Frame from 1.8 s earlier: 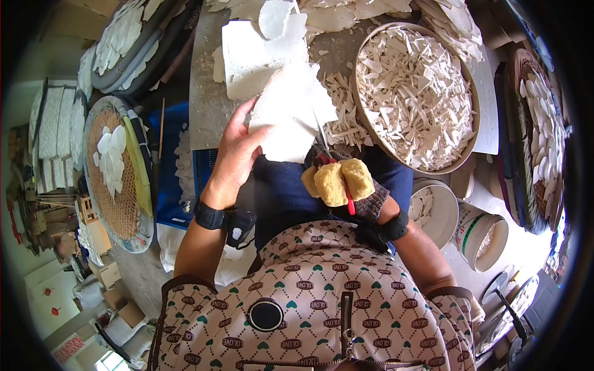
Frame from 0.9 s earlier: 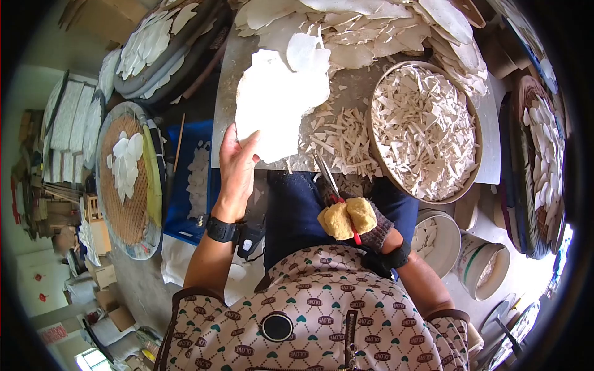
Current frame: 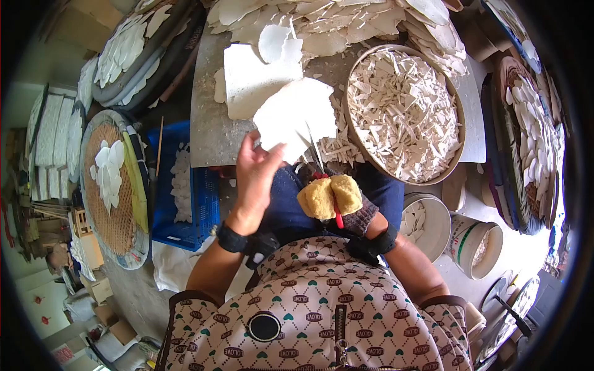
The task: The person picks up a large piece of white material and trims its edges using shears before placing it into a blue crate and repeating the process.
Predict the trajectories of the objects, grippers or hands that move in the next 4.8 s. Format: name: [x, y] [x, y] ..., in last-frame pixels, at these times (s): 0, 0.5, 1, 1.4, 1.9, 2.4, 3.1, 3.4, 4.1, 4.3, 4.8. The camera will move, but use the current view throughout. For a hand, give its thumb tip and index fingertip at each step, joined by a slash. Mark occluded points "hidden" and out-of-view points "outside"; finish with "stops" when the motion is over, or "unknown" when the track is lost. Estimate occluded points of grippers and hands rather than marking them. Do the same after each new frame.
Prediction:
shears with yellow padded handles: [323, 176] [321, 172] [323, 169] [318, 170] [315, 169] [329, 170] [323, 162] [313, 172] [301, 201] [301, 210] [322, 178]
large irregular white sheet: [297, 116] [300, 112] [304, 108] [307, 99] stops
small white square piece: hidden hidden hidden [259, 132] [280, 133] [296, 124] [299, 138] [276, 130] hidden hidden hidden
left hand: [281, 145]/[272, 131] [277, 131]/[279, 119] [277, 131]/[277, 122] [253, 135]/[242, 125] [272, 129]/[259, 113] [296, 122]/[296, 108] [296, 135]/[295, 124] [271, 133]/[267, 119] [176, 148]/[171, 139] [273, 138]/[276, 132] [275, 135]/[272, 131]
right hand: [329, 193]/[318, 184] [324, 192]/[313, 182] [331, 185]/[319, 176] [316, 191]/[307, 179] [313, 195]/[304, 180] [329, 194]/[317, 184] [314, 190]/[309, 178] [308, 198]/[301, 183] [303, 221]/[295, 208] [301, 226]/[291, 209] [316, 206]/[310, 194]

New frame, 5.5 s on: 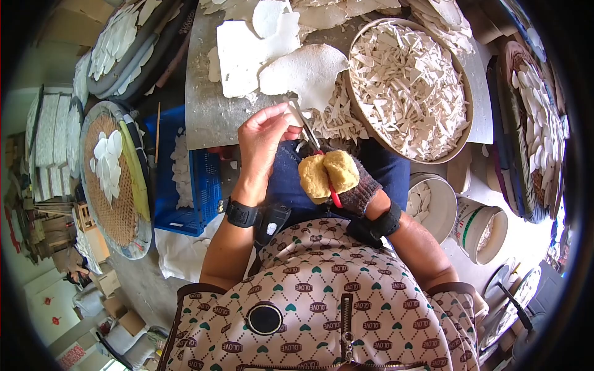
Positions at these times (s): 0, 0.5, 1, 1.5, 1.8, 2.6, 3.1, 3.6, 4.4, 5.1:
shears with yellow padded handles: [320, 155] [315, 160] [319, 179] [320, 150] [319, 144] [318, 138] [309, 147] [312, 146] [311, 147] [305, 160]
large irregular white sheet: [306, 73] [306, 73] [307, 74] [289, 77] [308, 92] [313, 94] stops
angular white piece: hidden hidden hidden hidden hidden [279, 121] [261, 106] [273, 113] [273, 120] [259, 130]
left hand: [288, 117]/[289, 108] [173, 133]/[163, 121] [278, 86]/[265, 71] [268, 99]/[254, 81] [281, 109]/[271, 89] [278, 121]/[275, 104] [262, 109]/[247, 91] [272, 114]/[261, 94] [268, 117]/[266, 102] [257, 130]/[254, 116]
right hand: [313, 193]/[308, 170] [315, 192]/[310, 175] [317, 190]/[310, 177] [325, 164]/[312, 159] [323, 163]/[309, 155] [310, 163]/[303, 154] [306, 177]/[294, 163] [306, 180]/[300, 163] [307, 174]/[300, 161] [305, 185]/[293, 173]

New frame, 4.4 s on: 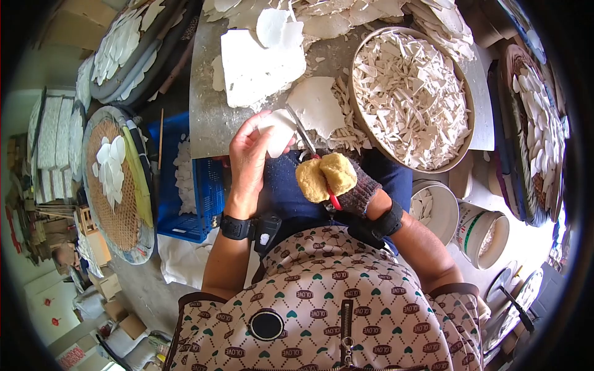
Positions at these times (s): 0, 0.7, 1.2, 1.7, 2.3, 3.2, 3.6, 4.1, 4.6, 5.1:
shears with yellow padded handles: [316, 158] [309, 171] [310, 185] [330, 220] [331, 202] [354, 163] [371, 170] [407, 178] [408, 175] [403, 175]
large irregular white sheet: [317, 105] [317, 105] [317, 105] [318, 99] [308, 90] stops
angular white piece: [278, 132] [264, 141] [199, 156] hidden hidden hidden hidden hidden hidden hidden
angular white piece: hidden hidden hidden hidden [273, 146] [321, 119] [344, 118] [398, 130] [388, 150] [386, 124]
left hand: [273, 129]/[271, 113] [263, 141]/[259, 127] [195, 155]/[192, 143] [307, 128]/[315, 110] [267, 153]/[253, 134] [315, 121]/[299, 95] [341, 117]/[333, 88] [398, 129]/[394, 101] [390, 146]/[389, 122] [387, 119]/[386, 107]
right hand: [311, 185]/[304, 171] [309, 196]/[298, 184] [311, 211]/[305, 204] [335, 252]/[325, 224] [334, 218]/[321, 214] [341, 194]/[337, 181] [354, 198]/[355, 186] [393, 200]/[392, 189] [397, 197]/[395, 185] [389, 196]/[387, 185]

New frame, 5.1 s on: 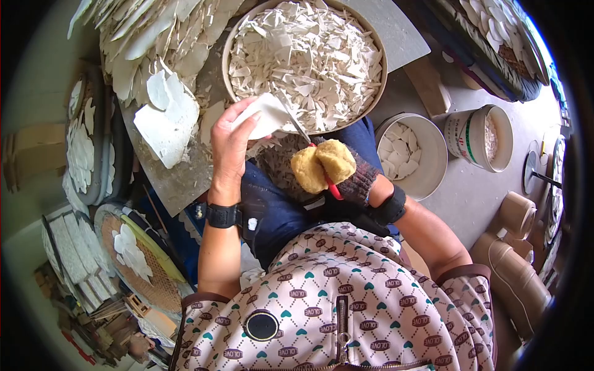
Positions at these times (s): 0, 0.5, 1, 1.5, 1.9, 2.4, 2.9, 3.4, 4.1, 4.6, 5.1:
shears with yellow padded handles: [313, 147] [311, 153] [288, 164] [259, 206] [247, 206] [269, 202] [274, 177] [253, 167] [262, 169] [242, 178] [246, 177]
large irregular white sheet: [210, 122] [210, 122] [210, 122] [210, 122] [210, 122] [215, 121] [186, 136] [206, 156] [192, 161] [202, 165] [202, 163]
angular white piece: [264, 116] [259, 129] [235, 142] [186, 203] hidden hidden hidden hidden hidden hidden hidden
left hand: [258, 113]/[258, 100] [255, 126]/[257, 113] [232, 143]/[215, 119] [182, 206]/[170, 188] [197, 151]/[196, 146] [213, 142]/[202, 133] [178, 154]/[181, 146] [196, 164]/[187, 153] [189, 177]/[178, 164] [192, 175]/[178, 166] [191, 171]/[177, 162]
right hand: [309, 174]/[301, 166] [303, 181]/[296, 166] [292, 196]/[284, 185] [272, 227]/[264, 214] [258, 231]/[249, 215] [275, 223]/[266, 207] [276, 180]/[269, 178] [269, 173]/[253, 173] [271, 186]/[257, 183] [248, 200]/[237, 195] [254, 205]/[243, 196]

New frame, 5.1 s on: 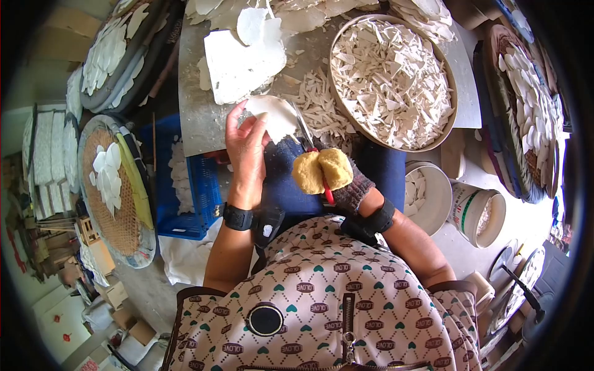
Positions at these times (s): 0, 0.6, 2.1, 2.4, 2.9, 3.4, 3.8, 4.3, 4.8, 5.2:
shears with yellow padded handles: [314, 151] [314, 150] [314, 157] [316, 151] [309, 164] [300, 204] [324, 203] [334, 202] [338, 202] [327, 214]
large irregular white sheet: [274, 116] [282, 119] [270, 111] [286, 131] [271, 131] hidden hidden hidden hidden hidden
loose pile of white trimmings: [317, 109] [317, 109] [317, 109] [317, 109] [317, 109] [317, 109] [317, 109] [326, 119] [319, 115] [319, 115]
left hand: [265, 117]/[247, 101] [277, 120]/[269, 99] [267, 110]/[260, 94] [282, 125]/[280, 108] [271, 128]/[267, 116] [225, 131]/[224, 123] [299, 107]/[299, 104] [321, 83]/[317, 74] [320, 56]/[319, 54] [256, 132]/[243, 117]
right hand: [308, 181]/[299, 168] [307, 182]/[299, 169] [307, 187]/[301, 172] [309, 178]/[301, 168] [303, 199]/[297, 184] [304, 222]/[296, 207] [323, 218]/[315, 205] [327, 216]/[323, 201] [335, 219]/[331, 205] [327, 230]/[320, 213]

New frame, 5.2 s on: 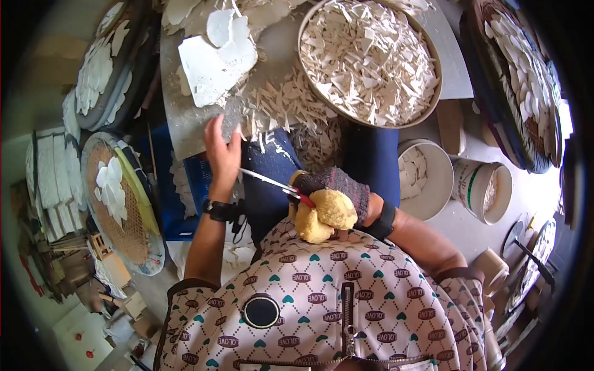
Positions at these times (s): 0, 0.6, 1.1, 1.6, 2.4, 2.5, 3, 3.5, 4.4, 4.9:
shears with yellow padded handles: [307, 200] [301, 207] [301, 179] [312, 153] [321, 130] [321, 130] [315, 129] [311, 128] [331, 124] [347, 128]
rounded white slice: [220, 28] [220, 28] [220, 28] [222, 38] [279, 93] [279, 92] [275, 93] [275, 97] [281, 91] [311, 83]
loose pile of white trimmings: [285, 106] [310, 117] hidden hidden hidden hidden hidden hidden hidden hidden
left hand: [235, 128]/[222, 116] [306, 125]/[303, 109] [213, 38]/[201, 37] [212, 35]/[213, 31] [276, 94]/[251, 81] [275, 94]/[252, 79] [272, 93]/[255, 75] [271, 98]/[261, 76] [278, 90]/[260, 72] [309, 81]/[299, 61]
right hand: [309, 217]/[300, 200] [302, 218]/[291, 200] [301, 200]/[288, 181] [312, 162]/[301, 156] [314, 158]/[309, 147] [312, 160]/[306, 148] [307, 156]/[301, 146] [300, 156]/[294, 148] [321, 150]/[316, 140] [340, 148]/[332, 144]

